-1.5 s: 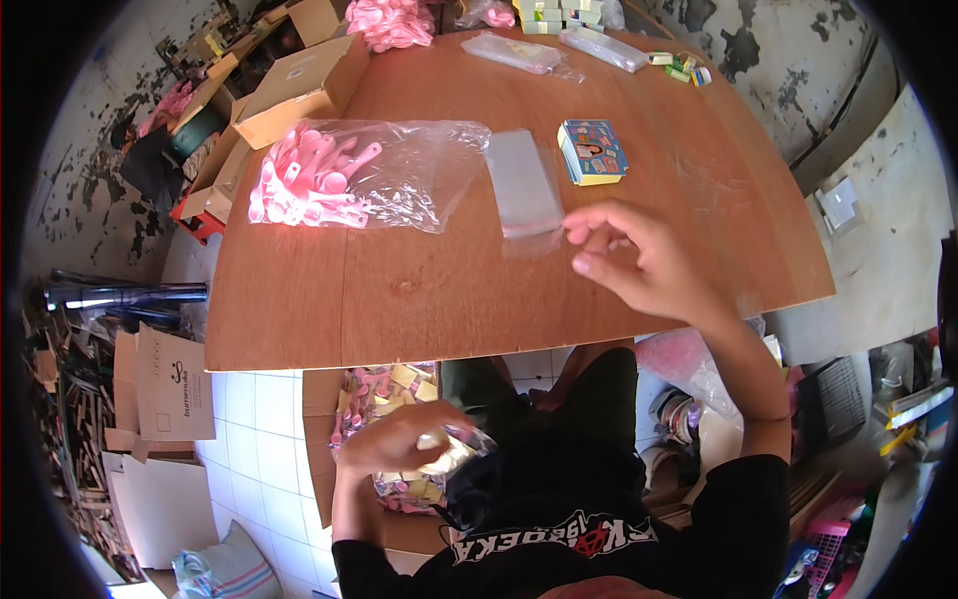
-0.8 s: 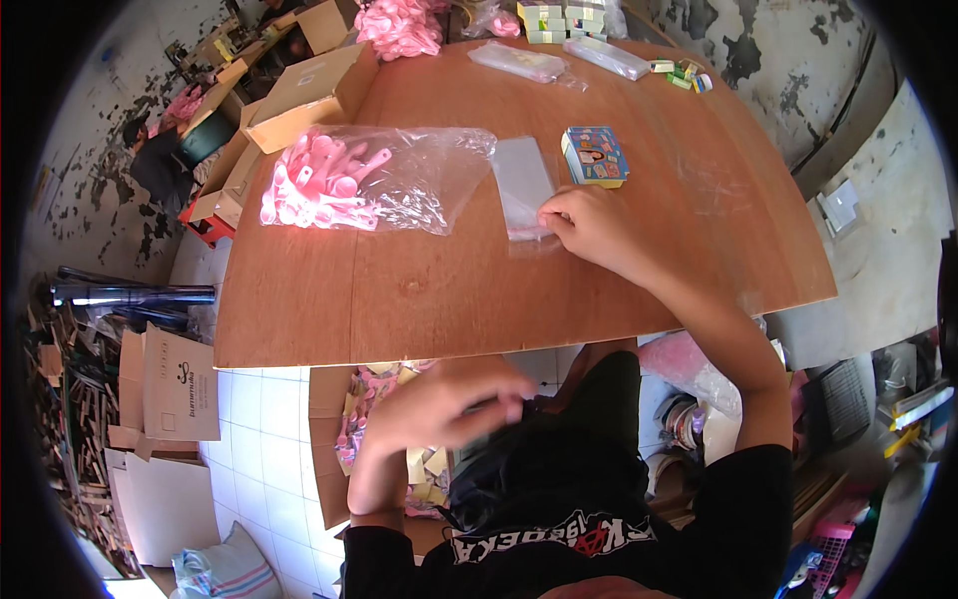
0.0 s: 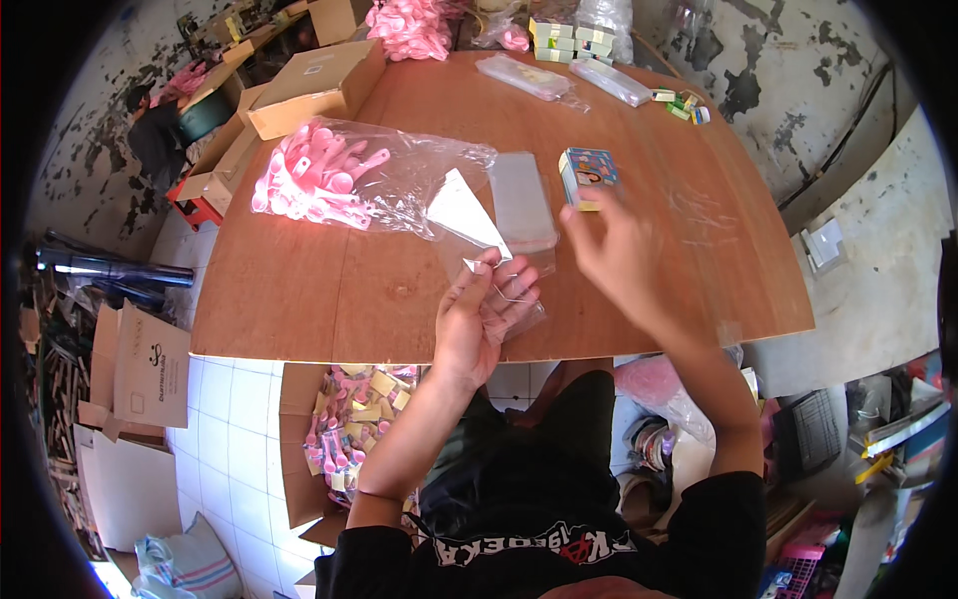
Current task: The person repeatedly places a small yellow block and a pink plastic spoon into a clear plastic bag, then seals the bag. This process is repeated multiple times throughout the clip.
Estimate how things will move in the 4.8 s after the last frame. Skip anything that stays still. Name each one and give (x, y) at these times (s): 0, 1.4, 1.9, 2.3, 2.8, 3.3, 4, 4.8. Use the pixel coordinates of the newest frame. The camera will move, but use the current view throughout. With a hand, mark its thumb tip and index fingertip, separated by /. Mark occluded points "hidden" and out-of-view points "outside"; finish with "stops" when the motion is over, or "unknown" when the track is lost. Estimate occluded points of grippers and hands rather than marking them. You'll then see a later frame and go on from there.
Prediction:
clear plastic bag: (482, 255) (500, 245) (502, 246) (502, 251) (510, 258) (520, 264) (525, 273) (518, 308)
blue picture card with yellow back: (593, 171) (581, 327) (578, 319) (580, 318) (549, 324) (543, 298) (547, 297) (536, 317)
left hand: (487, 268)/(506, 256) (531, 266)/(504, 228) (535, 271)/(510, 233) (537, 277)/(516, 239) (556, 294)/(540, 249) (560, 302)/(563, 274) (565, 307)/(571, 279) (531, 296)/(545, 266)
right hand: (573, 216)/(587, 202) (604, 338)/(612, 321) (600, 333)/(609, 314) (602, 333)/(612, 315) (579, 337)/(585, 315) (570, 346)/(578, 320) (573, 352)/(586, 325) (564, 342)/(561, 337)

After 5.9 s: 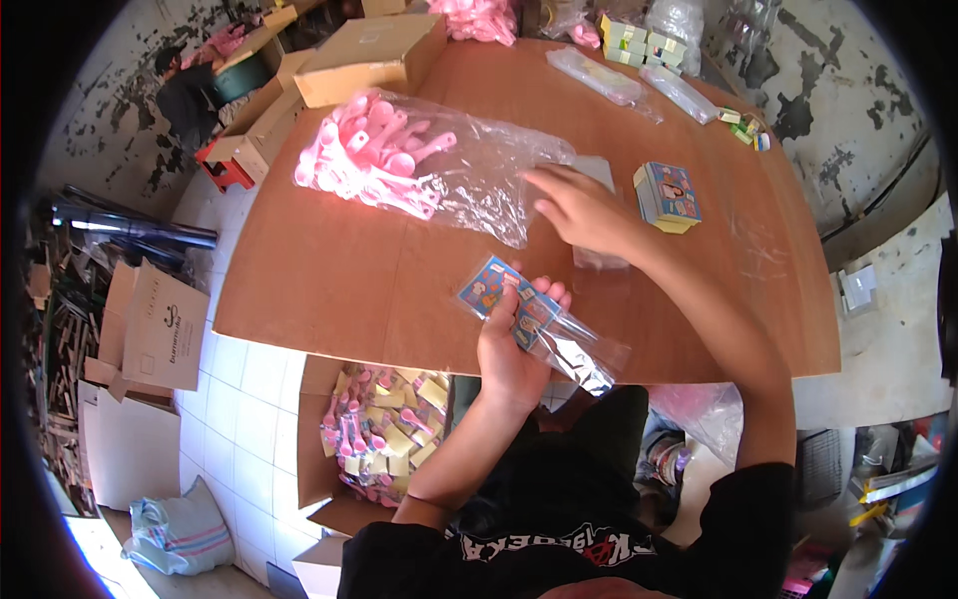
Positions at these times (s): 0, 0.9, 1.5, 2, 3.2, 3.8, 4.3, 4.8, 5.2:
clear plastic bag: (545, 325) (535, 322) (520, 308) (584, 315) (638, 342) (625, 349) (621, 340) (635, 332) (613, 297)
blue picture card with yellow back: (509, 302) (502, 302) (482, 291) (555, 303) hidden (602, 407) (598, 397) (615, 381) (611, 358)
pink plastic spoon: hidden (560, 185) (632, 342) (591, 306) hidden hidden hidden hidden (610, 297)
pink plastic spoon: hidden (504, 178) (540, 210) stops
left hand: (501, 288)/(517, 269) (500, 283)/(512, 269) (475, 270)/(481, 254) (552, 288)/(580, 275) (631, 319)/(639, 291) (616, 322)/(624, 300) (605, 321)/(611, 299) (610, 304)/(611, 295) (629, 315)/(599, 241)
right hand: (544, 204)/(531, 175) (599, 211)/(595, 197) (680, 363)/(677, 336) (639, 331)/(640, 311) (671, 304)/(679, 291) (733, 243)/(723, 244) (757, 204)/(755, 202) (744, 214)/(734, 188) (644, 295)/(641, 286)

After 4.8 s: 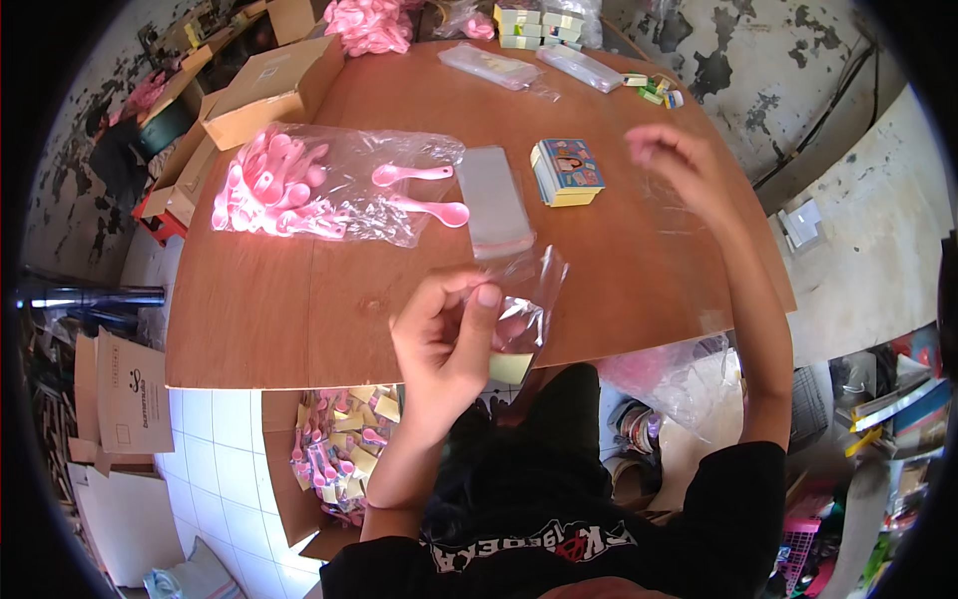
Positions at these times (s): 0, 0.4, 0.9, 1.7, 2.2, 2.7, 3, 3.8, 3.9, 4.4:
clear plastic bag: (519, 311) (487, 282) (500, 283) (527, 325) (506, 357) hidden hidden hidden hidden hidden
blue picture card with yellow back: (509, 365) (504, 342) (498, 320) (524, 343) (502, 373) hidden hidden hidden hidden hidden
clear plastic bag: hidden hidden hidden hidden hidden (493, 205) (485, 205) (505, 303) (503, 314) (460, 292)
left hand: (486, 288)/(487, 279) (505, 296)/(459, 228) (489, 275)/(489, 254) (468, 282)/(487, 277) (496, 363)/(485, 327) (368, 444)/(359, 426) (469, 461)/(482, 442) (496, 284)/(518, 289) (506, 290)/(525, 292) (492, 291)/(496, 267)
right hand: (641, 167)/(625, 144) (521, 273)/(517, 264) (529, 267)/(516, 256) (565, 280)/(548, 279) (542, 322)/(533, 291) (518, 243)/(515, 231) (502, 248)/(508, 241) (535, 319)/(541, 313) (537, 327)/(543, 320) (574, 175)/(589, 173)

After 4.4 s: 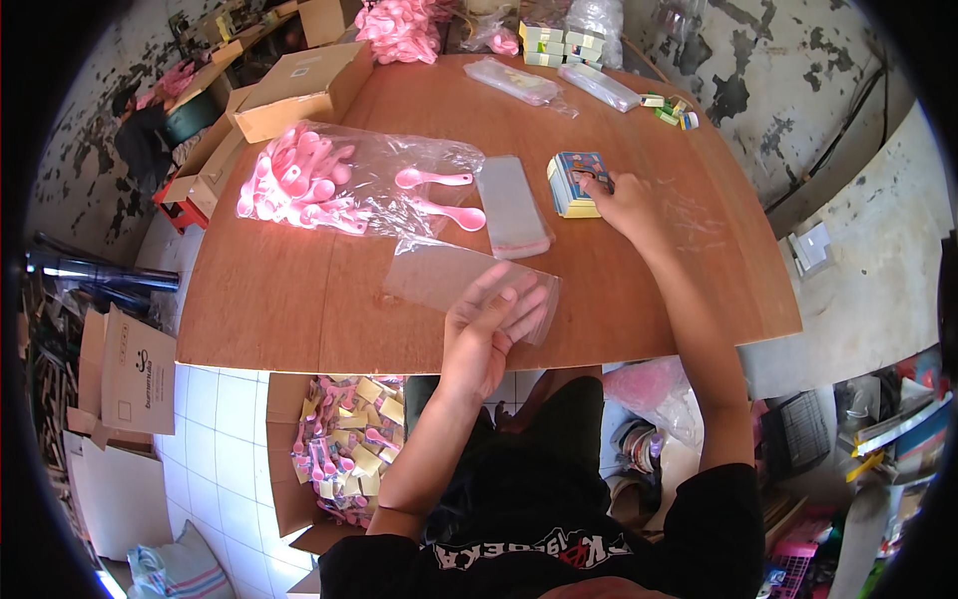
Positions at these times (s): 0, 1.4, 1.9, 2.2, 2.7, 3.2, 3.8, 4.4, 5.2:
clear plastic bag: (473, 289) (482, 285) (469, 292) (485, 293) (471, 305) (481, 306) (486, 315) (473, 326) (447, 335)
blue picture card with yellow back: (582, 174) (515, 296) (507, 304) (502, 298) (494, 311) (493, 308) (481, 314) (477, 320) (433, 314)
left hand: (504, 290)/(509, 268) (528, 302)/(533, 286) (493, 290)/(501, 270) (517, 297)/(524, 280) (476, 297)/(482, 260) (492, 306)/(503, 269) (512, 323)/(520, 281) (473, 318)/(496, 268) (432, 304)/(457, 278)
right hand: (590, 187)/(604, 186) (569, 313)/(563, 286) (558, 311)/(563, 286) (552, 310)/(561, 285) (537, 329)/(533, 306) (532, 340)/(527, 330) (530, 336)/(522, 326) (521, 361)/(508, 345) (512, 365)/(500, 361)

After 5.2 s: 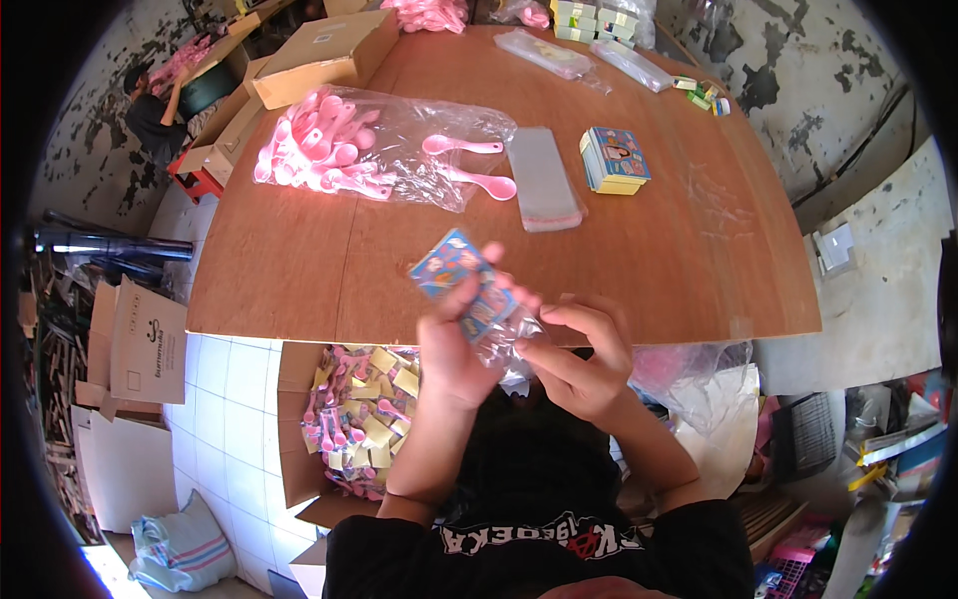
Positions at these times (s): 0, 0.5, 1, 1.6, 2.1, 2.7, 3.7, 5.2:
pink plastic spoon: (479, 181) (474, 178) (496, 186) (527, 278) (450, 285) (639, 237) (576, 345) (571, 293)
clear plastic bag: (479, 307) (432, 299) (426, 294) (422, 281) (458, 289) (628, 226) (575, 324) (554, 287)
blue picture card with yellow back: (464, 285) (393, 285) (384, 281) (375, 282) (405, 283) (584, 246) (556, 363) (548, 326)
left hand: (463, 274)/(490, 248) (387, 271)/(401, 245) (381, 269)/(393, 240) (372, 267)/(373, 236) (397, 266)/(413, 239) (446, 275)/(420, 229) (564, 301)/(573, 280) outside
right hand: (543, 342)/(533, 337) (486, 182)/(484, 174) (478, 168)/(451, 140) (575, 257)/(569, 250) (527, 300)/(516, 270) (653, 189)/(653, 186) (602, 287)/(606, 274) (583, 280)/(575, 275)

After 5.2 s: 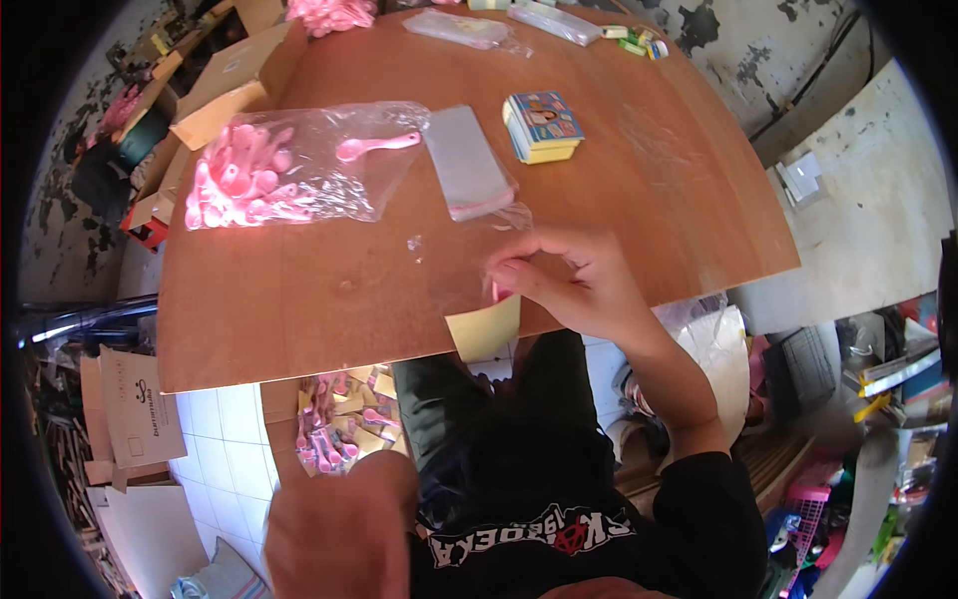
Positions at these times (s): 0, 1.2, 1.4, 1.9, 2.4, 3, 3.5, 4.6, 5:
pink plastic spoon: (501, 289) (521, 258) (510, 257) (482, 258) (484, 270) (480, 273) hidden hidden hidden
clear plastic bag: (482, 285) (502, 247) (487, 253) (462, 284) (458, 305) (451, 304) hidden hidden hidden
blue picture card with yellow back: (484, 328) (498, 292) (484, 303) (464, 309) (455, 319) (452, 321) hidden hidden hidden
clear plastic bag: hidden hidden hidden hidden hidden (456, 164) (458, 160) (429, 285) (416, 283)
left hand: outside outside (384, 280)/(382, 250) (432, 254)/(431, 237) (417, 269)/(434, 257) (430, 295)/(416, 243) (345, 435)/(332, 415) (420, 285)/(433, 264) (422, 281)/(407, 254)
right hand: (513, 271)/(504, 266) (504, 257)/(493, 252) (513, 241)/(502, 238) (497, 247)/(485, 234) (502, 266)/(481, 262) (484, 302)/(469, 269) (479, 192)/(480, 184) (551, 115)/(571, 117) (566, 116)/(574, 96)

